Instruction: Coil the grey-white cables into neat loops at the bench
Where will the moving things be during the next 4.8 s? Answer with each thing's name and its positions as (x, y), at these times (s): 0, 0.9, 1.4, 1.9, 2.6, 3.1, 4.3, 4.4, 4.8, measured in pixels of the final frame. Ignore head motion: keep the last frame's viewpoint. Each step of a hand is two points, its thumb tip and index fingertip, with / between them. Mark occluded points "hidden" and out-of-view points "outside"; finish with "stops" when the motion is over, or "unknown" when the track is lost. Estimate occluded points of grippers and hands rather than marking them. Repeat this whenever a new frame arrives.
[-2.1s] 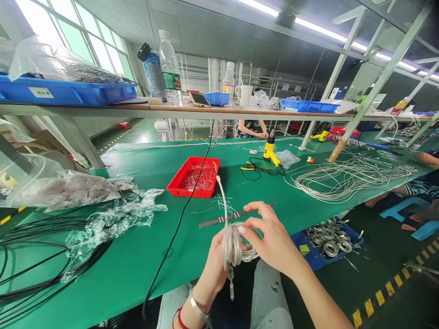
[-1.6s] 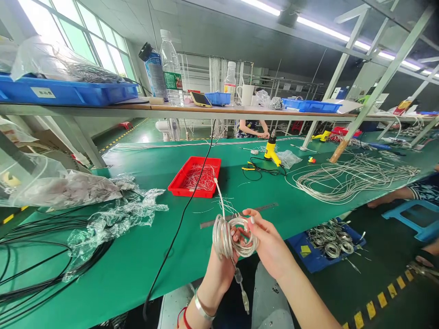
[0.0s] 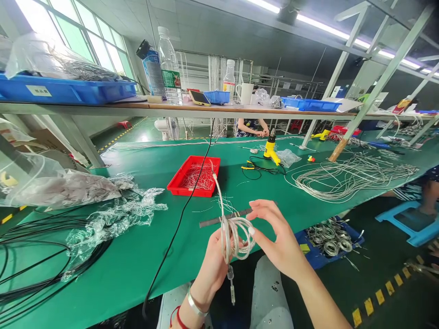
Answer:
coiled grey-white cable: (236, 239) (227, 237) (229, 241) (228, 243) (222, 250) (228, 252) (246, 248) (244, 247) (241, 242)
left hand: (237, 229)/(240, 231) (229, 233)/(229, 240) (237, 232)/(230, 243) (232, 232)/(232, 230) unknown
right hand: (250, 228)/(247, 224) (239, 256)/(236, 222) (227, 266)/(233, 231) (245, 254)/(242, 227) (247, 253)/(241, 263) (243, 256)/(235, 261) (241, 265)/(252, 236) (245, 264)/(252, 232) (254, 243)/(254, 238)

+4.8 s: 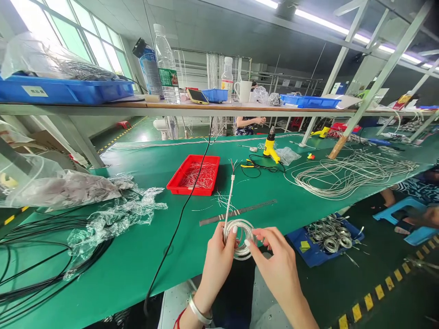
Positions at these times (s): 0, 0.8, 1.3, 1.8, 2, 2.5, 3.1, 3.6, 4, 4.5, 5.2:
coiled grey-white cable: (239, 239) (248, 243) (247, 241) (244, 234) (241, 235) (238, 235) (242, 236) stops
left hand: (237, 228)/(236, 233) (244, 234)/(245, 235) (242, 228)/(242, 234) (237, 223)/(239, 232) (236, 222)/(238, 232) (233, 220)/(235, 228) (237, 223)/(239, 232) (237, 224)/(239, 232) (238, 224)/(242, 228) stops
right hand: (252, 240)/(253, 235) (258, 229)/(255, 246) (258, 228)/(250, 237) (243, 249)/(239, 251) (246, 252)/(241, 256) (252, 250)/(246, 242) (249, 241)/(256, 237) (243, 248)/(241, 244) (245, 250)/(243, 242) (246, 251)/(241, 256) (246, 258)/(247, 250)

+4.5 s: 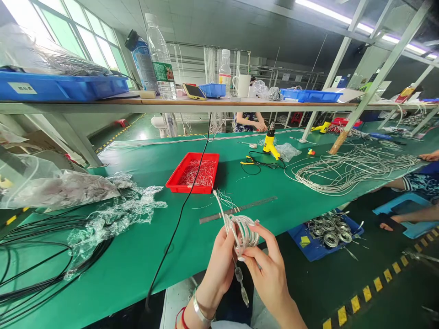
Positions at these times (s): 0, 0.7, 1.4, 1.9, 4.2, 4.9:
right hand: (246, 251)/(240, 255) (245, 258)/(247, 250) (242, 257)/(236, 254) (242, 264)/(236, 260) (248, 251)/(241, 243) (252, 253)/(244, 252)

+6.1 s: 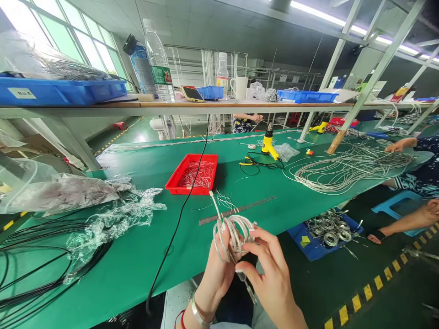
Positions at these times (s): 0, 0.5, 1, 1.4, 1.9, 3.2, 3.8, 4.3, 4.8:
coiled grey-white cable: (233, 237) (233, 235) (236, 239) (239, 243) (233, 246) (251, 238) (214, 250) (176, 254) (176, 248)
white twist tie: hidden hidden hidden hidden hidden hidden hidden (227, 207) (209, 235)
left hand: (232, 225)/(239, 230) (233, 226)/(240, 223) (231, 229)/(235, 235) (239, 231)/(235, 236) unknown
right hand: (241, 258)/(242, 252) (252, 250)/(248, 244) (248, 241)/(252, 244) (250, 242)/(257, 245) (249, 254)/(243, 250) (258, 228)/(251, 232) (225, 232)/(222, 239) (228, 210)/(230, 211) (221, 237)/(218, 234)

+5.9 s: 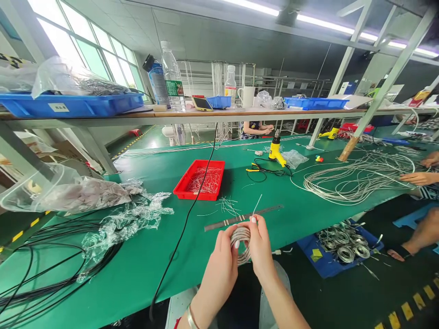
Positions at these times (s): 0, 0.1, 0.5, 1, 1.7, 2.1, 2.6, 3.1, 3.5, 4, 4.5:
coiled grey-white cable: (241, 245) (237, 244) (235, 244) (242, 245) (253, 263) (250, 260) (244, 250) (249, 259) (252, 264) stops
white twist tie: (256, 207) (259, 210) (263, 221) (256, 222) (258, 215) (259, 213) (257, 249) (256, 238) (251, 237) (258, 245) (259, 249)
left hand: (237, 241)/(239, 228) (233, 238)/(236, 227) (231, 231)/(235, 227) (238, 237)/(243, 227) (250, 257)/(257, 241) (246, 248)/(250, 236) (240, 236)/(241, 227) (247, 245)/(250, 238) (254, 260)/(258, 252) (261, 268)/(263, 258) (261, 264)/(264, 253)
right hand: (254, 215)/(247, 219) (258, 219)/(250, 223) (276, 240)/(266, 232) (267, 241)/(256, 234) (259, 231)/(252, 228) (266, 226)/(257, 219) (270, 264)/(258, 255) (256, 255)/(247, 249) (259, 247)/(252, 246) (263, 256)/(263, 257) (261, 260)/(259, 257)

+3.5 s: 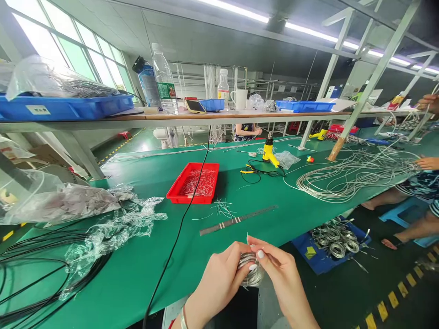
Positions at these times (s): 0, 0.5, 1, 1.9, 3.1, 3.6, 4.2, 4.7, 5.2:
white twist tie: (248, 241) (255, 250) (256, 253) (259, 267) (260, 266) (260, 262) (262, 271) (261, 265) (261, 266)
left hand: (252, 265)/(255, 257) (259, 272)/(261, 263) (259, 268)/(261, 257) (254, 273)/(259, 263) (258, 276)/(259, 261) (259, 280)/(256, 261) (257, 279)/(258, 260) (254, 272)/(255, 261) (256, 274)/(259, 261)
right hand: (256, 251)/(249, 251) (260, 260)/(260, 261) (258, 265)/(256, 262) (262, 269)/(269, 258) (263, 259)/(277, 267) (263, 264)/(271, 261) (266, 261)/(281, 274) (269, 256)/(276, 264) (264, 262)/(275, 257)

